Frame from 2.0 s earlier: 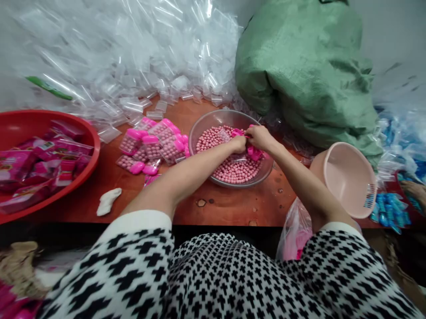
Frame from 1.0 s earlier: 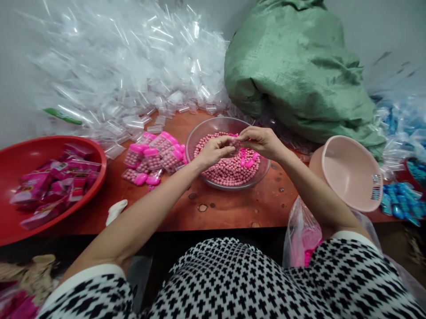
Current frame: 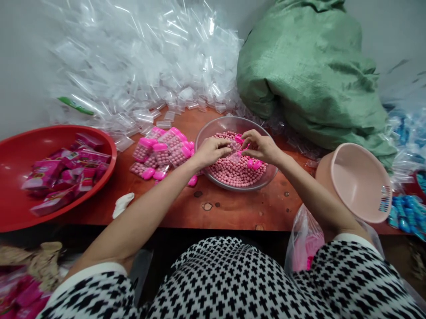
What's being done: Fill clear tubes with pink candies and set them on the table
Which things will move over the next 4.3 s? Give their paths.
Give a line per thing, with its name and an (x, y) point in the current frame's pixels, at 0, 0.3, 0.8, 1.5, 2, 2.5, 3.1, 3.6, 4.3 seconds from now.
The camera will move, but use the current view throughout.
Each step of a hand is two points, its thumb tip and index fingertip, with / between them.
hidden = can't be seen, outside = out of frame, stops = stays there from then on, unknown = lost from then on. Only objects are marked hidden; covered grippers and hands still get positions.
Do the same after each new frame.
right hand: (241, 152)/(240, 142) (238, 156)/(235, 149) (238, 155)/(237, 151) (259, 165)/(260, 167) (235, 156)/(232, 149) (240, 158)/(241, 151) (241, 154)/(239, 153) (238, 147)/(237, 142) (249, 134)/(241, 148)

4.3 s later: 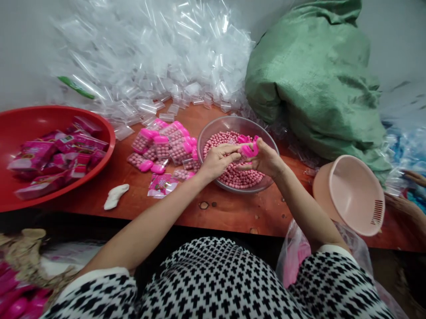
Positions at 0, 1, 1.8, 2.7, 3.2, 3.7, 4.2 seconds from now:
clear plastic tube: (238, 153) (150, 121) (149, 134) stops
pink tube cap: (248, 150) (158, 115) (148, 125) stops
clear plastic tube: hidden (233, 147) (228, 142) (216, 129) (238, 143) (239, 150) (240, 145)
left hand: (242, 156)/(246, 151) (153, 120)/(154, 115) (223, 143)/(227, 139) (213, 132)/(220, 123) (239, 146)/(241, 142) (237, 152)/(240, 149) (245, 146)/(240, 145)
right hand: (255, 137)/(245, 150) (242, 155)/(244, 155) (233, 143)/(228, 139) (218, 156)/(219, 154) (242, 149)/(241, 137) (246, 157)/(246, 154) (251, 156)/(256, 157)

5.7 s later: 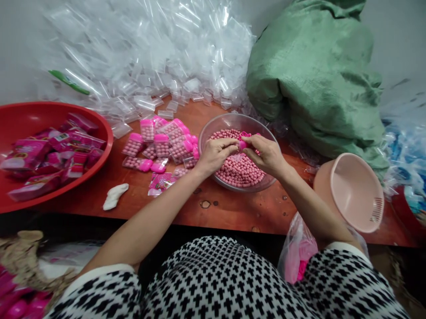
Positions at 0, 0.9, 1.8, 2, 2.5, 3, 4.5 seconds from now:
clear plastic tube: (234, 147) (234, 144) (232, 144) (232, 144) (231, 148) (175, 117) (170, 128)
pink tube cap: (242, 144) (244, 140) (240, 140) (240, 141) (238, 142) (183, 109) (180, 124)
clear plastic tube: hidden hidden hidden hidden hidden (237, 154) (221, 138)
left hand: (240, 147)/(243, 145) (242, 144)/(243, 140) (236, 144)/(239, 142) (236, 145)/(240, 142) (232, 146)/(237, 142) (182, 107)/(182, 110) (220, 139)/(226, 135)
right hand: (244, 150)/(238, 145) (261, 142)/(253, 139) (244, 137)/(244, 137) (244, 137)/(246, 140) (236, 137)/(238, 139) (245, 145)/(246, 146) (227, 165)/(227, 161)

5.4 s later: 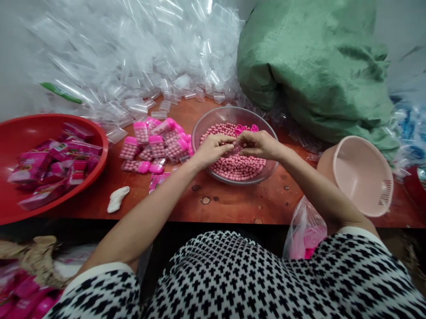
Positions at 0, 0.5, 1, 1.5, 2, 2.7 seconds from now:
left hand: (236, 149)/(241, 146) (237, 153)/(241, 153) (236, 153)/(241, 153) (235, 152)/(239, 151) (233, 141)/(233, 136) (234, 146)/(239, 142)
right hand: (239, 154)/(238, 146) (241, 155)/(237, 151) (242, 158)/(240, 154) (248, 162)/(252, 158) (240, 147)/(239, 148) (237, 141)/(237, 141)

